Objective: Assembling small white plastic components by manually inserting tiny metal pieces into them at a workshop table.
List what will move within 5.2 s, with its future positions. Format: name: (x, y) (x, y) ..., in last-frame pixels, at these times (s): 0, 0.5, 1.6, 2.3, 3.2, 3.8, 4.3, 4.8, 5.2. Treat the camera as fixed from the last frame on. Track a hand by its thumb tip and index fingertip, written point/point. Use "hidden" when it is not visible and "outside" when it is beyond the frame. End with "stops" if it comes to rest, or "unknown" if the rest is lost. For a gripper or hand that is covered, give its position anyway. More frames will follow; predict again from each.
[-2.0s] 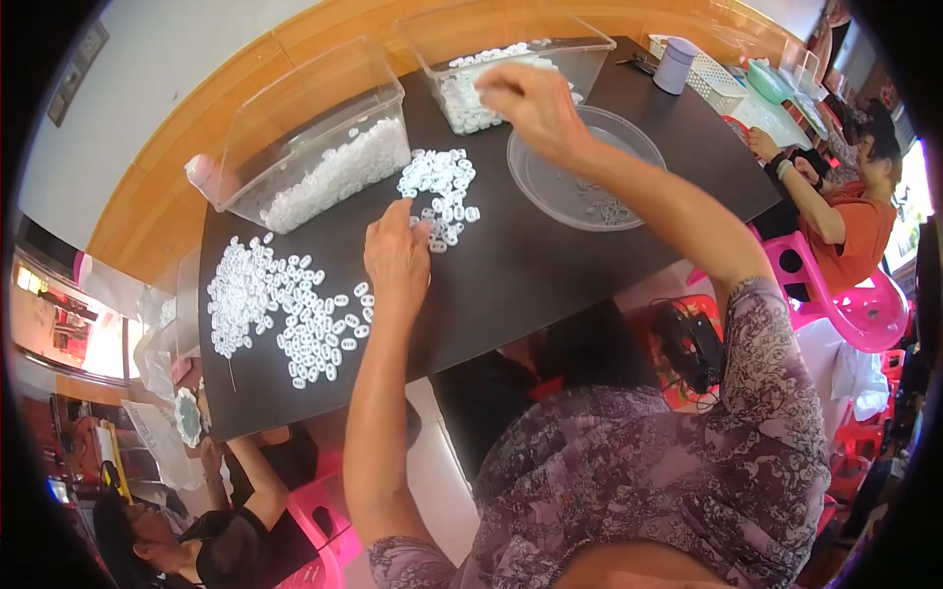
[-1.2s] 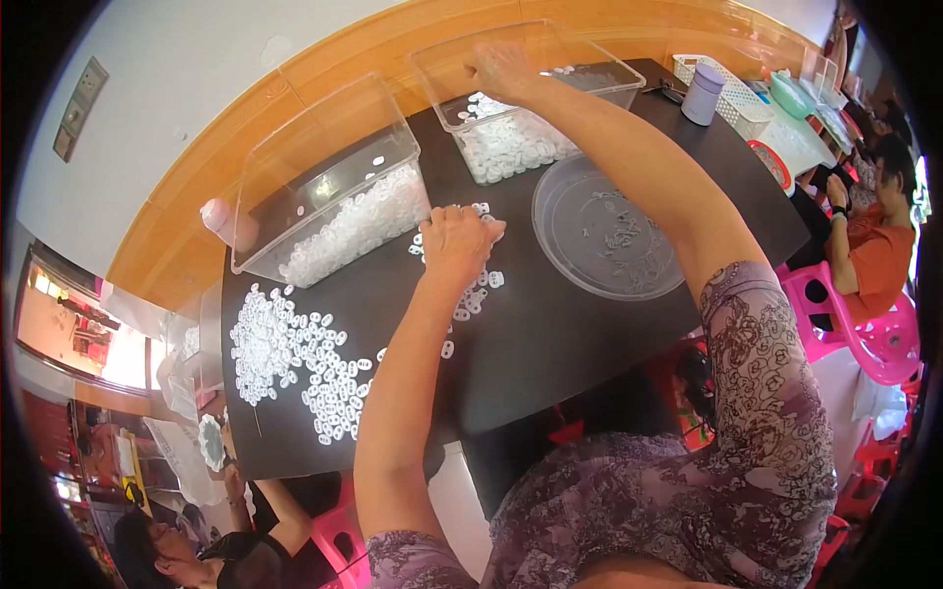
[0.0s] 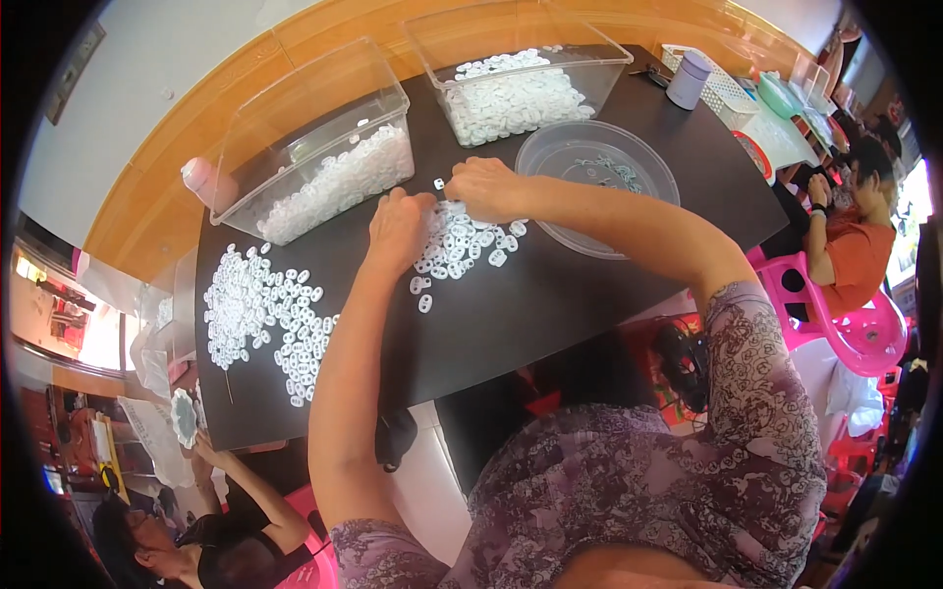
small white plastic component: hidden hidden hidden (468, 294) (474, 323) (473, 330) (505, 171) hidden hidden
left hand: (415, 214)/(425, 201) (386, 251)/(396, 231) (428, 303)/(425, 289) (464, 305)/(460, 293) (466, 322)/(467, 308) (466, 331)/(457, 311) (426, 325)/(419, 312) (439, 311)/(432, 297) (449, 315)/(435, 297)
right hand: (472, 200)/(467, 198) (459, 200)/(453, 199) (513, 257)/(510, 257) (483, 286)/(485, 287) (495, 321)/(487, 314) (488, 331)/(479, 319) (518, 175)/(515, 162) (503, 51)/(507, 47) (473, 283)/(468, 271)

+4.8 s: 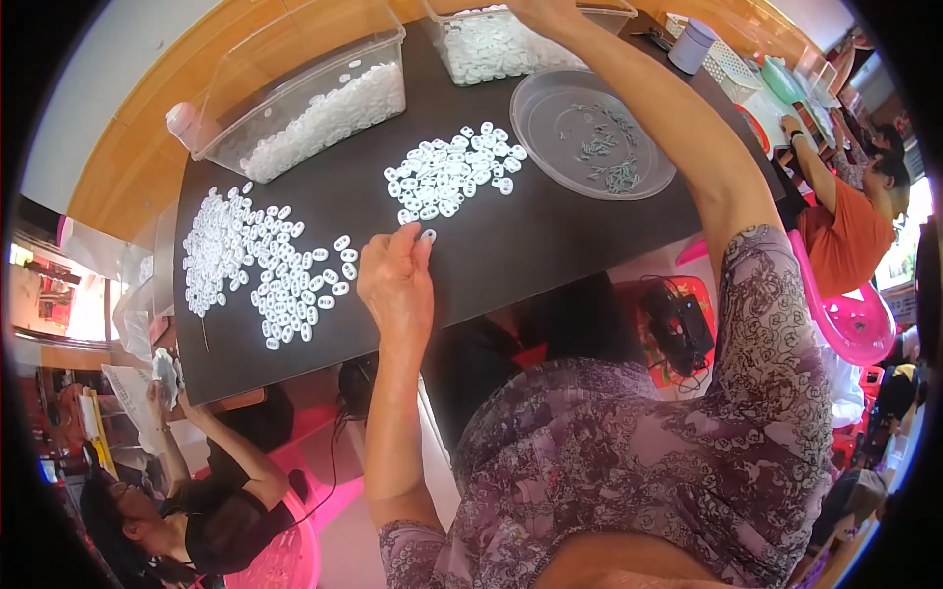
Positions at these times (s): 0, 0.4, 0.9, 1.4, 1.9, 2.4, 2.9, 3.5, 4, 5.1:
white oval plastic piece: hidden hidden hidden (415, 228) (418, 232) (428, 244) (440, 258) (444, 261) (438, 267) (446, 277)
left hand: (413, 256)/(405, 240) (422, 259)/(408, 241) (406, 248)/(400, 233) (410, 237)/(405, 221) (413, 245)/(409, 230) (421, 241)/(433, 243) (425, 251)/(434, 255) (440, 262)/(437, 260) (436, 267)/(434, 263) (452, 280)/(446, 265)
right hand: (481, 1)/outside (447, 227)/(442, 213) (437, 216)/(439, 213) (431, 226)/(436, 233) (438, 228)/(442, 229) (450, 235)/(441, 227) (471, 266)/(453, 258) (478, 267)/(471, 261) (573, 136)/(569, 131) (553, 144)/(545, 141)

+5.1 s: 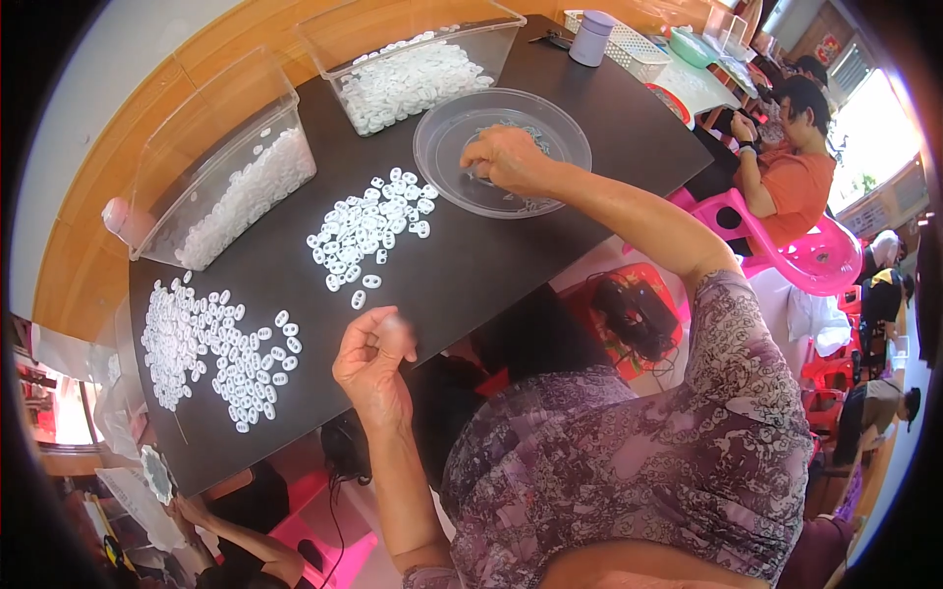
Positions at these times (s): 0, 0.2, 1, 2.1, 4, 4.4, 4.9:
white oval plastic piece: (392, 322) (392, 323) (393, 324) (394, 324) (395, 341) (382, 343) (387, 345)
left hand: (398, 325)/(390, 310) (401, 324)/(391, 310) (399, 326)/(392, 313) (401, 326)/(392, 314) (396, 340)/(397, 336) (384, 343)/(384, 339) (387, 349)/(387, 343)
right hand: (481, 167)/(473, 165) (478, 168)/(477, 168) (477, 179)/(476, 179) (474, 189)/(466, 186) (410, 337)/(404, 322) (396, 338)/(393, 325) (394, 338)/(389, 324)

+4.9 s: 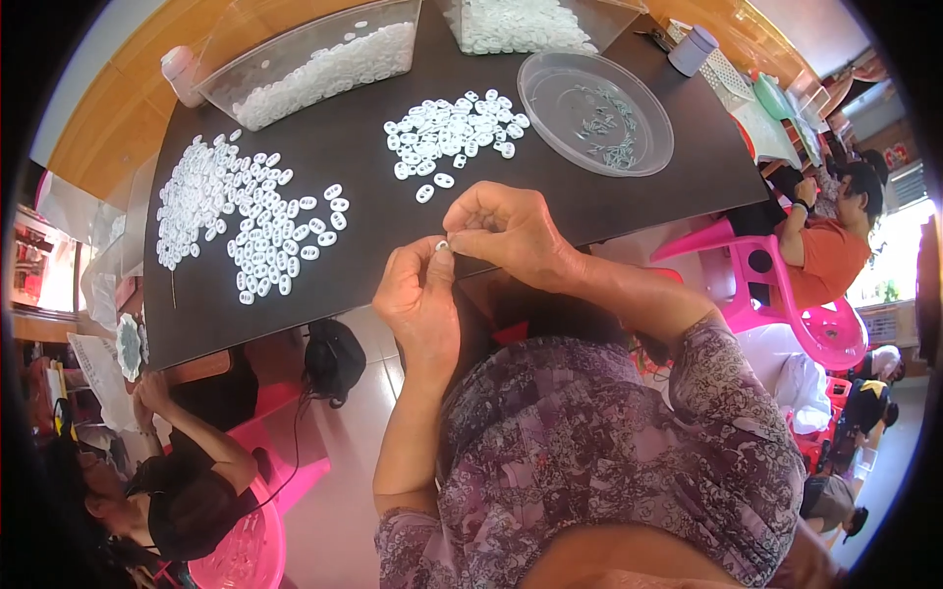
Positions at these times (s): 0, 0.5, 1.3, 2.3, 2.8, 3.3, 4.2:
white oval plastic piece: (443, 246) (436, 245) (432, 248) (432, 246) (413, 244) (411, 243) (439, 243)
tiny metal pin: (447, 241) (444, 243) (440, 246) (427, 239) (421, 236) (418, 235) (443, 233)
white oval plastic piece: (424, 193) (424, 193) (424, 193) (424, 193) (424, 193) (425, 198) (443, 217)
left hand: (443, 249)/(443, 245) (438, 246)/(438, 241) (431, 248)/(434, 244) (433, 247)/(435, 243) (410, 244)/(412, 238) (412, 245)/(411, 237) (438, 239)/(437, 232)
right hand: (455, 241)/(453, 226) (456, 241)/(452, 232) (452, 243)/(448, 238) (445, 238)/(446, 237) (444, 184)/(428, 181) (440, 198)/(434, 195) (455, 217)/(443, 205)

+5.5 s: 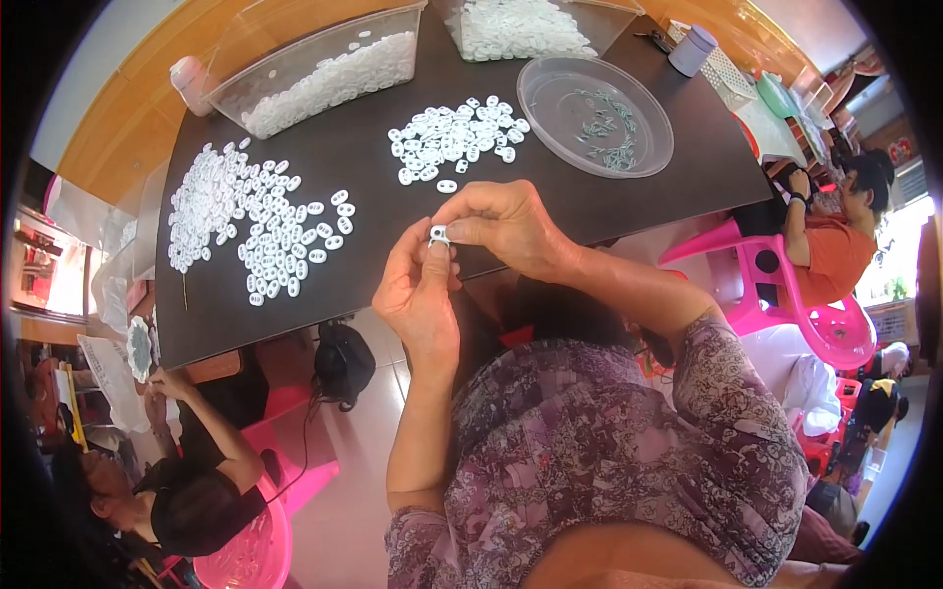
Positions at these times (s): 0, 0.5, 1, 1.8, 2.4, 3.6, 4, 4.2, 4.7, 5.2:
white oval plastic piece: (439, 243) (450, 235) (459, 233) (472, 230) (479, 223) (473, 227) (470, 232) (468, 234) stops
white oval plastic piece: (439, 233) (452, 226) (461, 225) (474, 221) (481, 213) (474, 217) (471, 222) (469, 224) stops
left hand: (440, 241)/(429, 222) (451, 234)/(438, 215) (451, 231)/(442, 212) (462, 228)/(453, 210) (469, 226)/(457, 203) (459, 230)/(450, 206) (453, 235)/(447, 218) (452, 235)/(447, 220) (449, 237)/(445, 224) (446, 241)/(448, 229)
right hand: (451, 231)/(444, 226) (467, 224)/(455, 220) (483, 242)/(461, 214) (487, 239)/(481, 211) (496, 228)/(492, 196) (475, 241)/(486, 200) (473, 246)/(481, 206) (471, 246)/(479, 206) (467, 249)/(476, 212) (466, 243)/(470, 215)

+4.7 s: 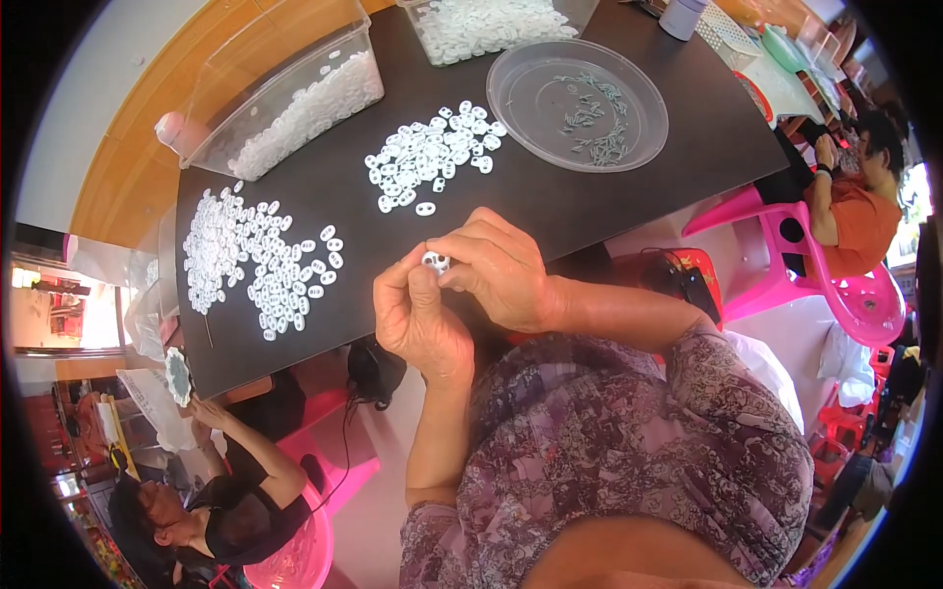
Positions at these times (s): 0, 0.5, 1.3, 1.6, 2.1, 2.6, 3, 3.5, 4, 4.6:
white oval plastic piece: (438, 267) (437, 266) (431, 275) (426, 282) (422, 287) (414, 286) (425, 269) (513, 101) outside hidden
white oval plastic piece: (435, 261) (434, 260) (429, 271) (425, 279) (422, 284) (414, 283) (425, 266) (513, 101) outside hidden
left hand: (420, 271)/(417, 256) (418, 274)/(422, 259) (410, 285)/(415, 272) (409, 295)/(415, 277) (406, 298)/(410, 283) (401, 298)/(410, 287) (402, 287)/(397, 261) (426, 200)/(428, 187) (439, 186)/(441, 185) (448, 210)/(450, 212)
right hand: (442, 277)/(440, 245) (444, 269)/(437, 247) (432, 280)/(430, 257) (429, 286)/(428, 266) (427, 287)/(422, 273) (417, 287)/(422, 273) (436, 271)/(431, 253) (524, 106)/(523, 91) outside (467, 206)/(467, 202)

